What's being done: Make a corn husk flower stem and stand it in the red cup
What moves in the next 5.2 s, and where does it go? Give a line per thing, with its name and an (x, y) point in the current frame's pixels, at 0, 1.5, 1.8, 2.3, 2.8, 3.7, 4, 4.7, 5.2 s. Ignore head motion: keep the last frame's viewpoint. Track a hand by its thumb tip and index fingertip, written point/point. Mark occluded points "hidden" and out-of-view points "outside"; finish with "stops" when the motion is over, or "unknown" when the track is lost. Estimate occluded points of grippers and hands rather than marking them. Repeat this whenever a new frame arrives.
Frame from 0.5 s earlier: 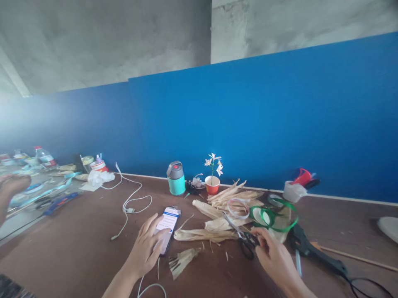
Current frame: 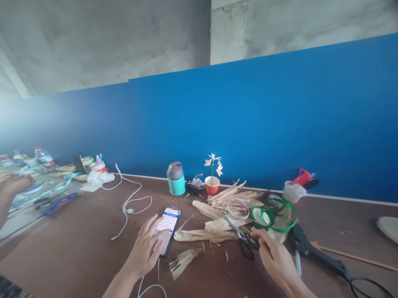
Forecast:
black-handled scissors: (242, 236) (242, 236) (242, 236) (242, 235) (251, 228) (244, 232) (244, 234) (241, 237) (252, 233)
dried corn husk piece: (204, 236) (204, 236) (204, 236) (204, 236) (221, 220) (231, 239) (231, 243) (229, 244) (235, 237)
left hand: (161, 243)/(170, 231) (156, 237)/(164, 223) (153, 232)/(159, 224) (205, 232)/(210, 224) (202, 218)/(210, 207) (232, 231)/(235, 229) (231, 240)/(233, 233) (231, 237)/(224, 224) (237, 229)/(236, 231)
right hand: (261, 247)/(252, 238) (262, 247)/(254, 236) (264, 248)/(255, 238) (251, 246)/(244, 236) (259, 239)/(251, 223) (231, 233)/(238, 226) (231, 238)/(239, 230) (229, 243)/(235, 234) (239, 235)/(244, 228)

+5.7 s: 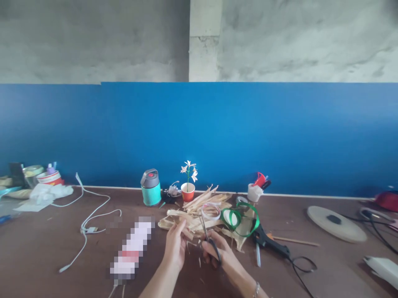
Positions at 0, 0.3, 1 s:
dried corn husk piece: (187, 233) (189, 229) (187, 220)
right hand: (202, 241)/(203, 241) (198, 251)/(199, 249) (202, 248)/(200, 246)

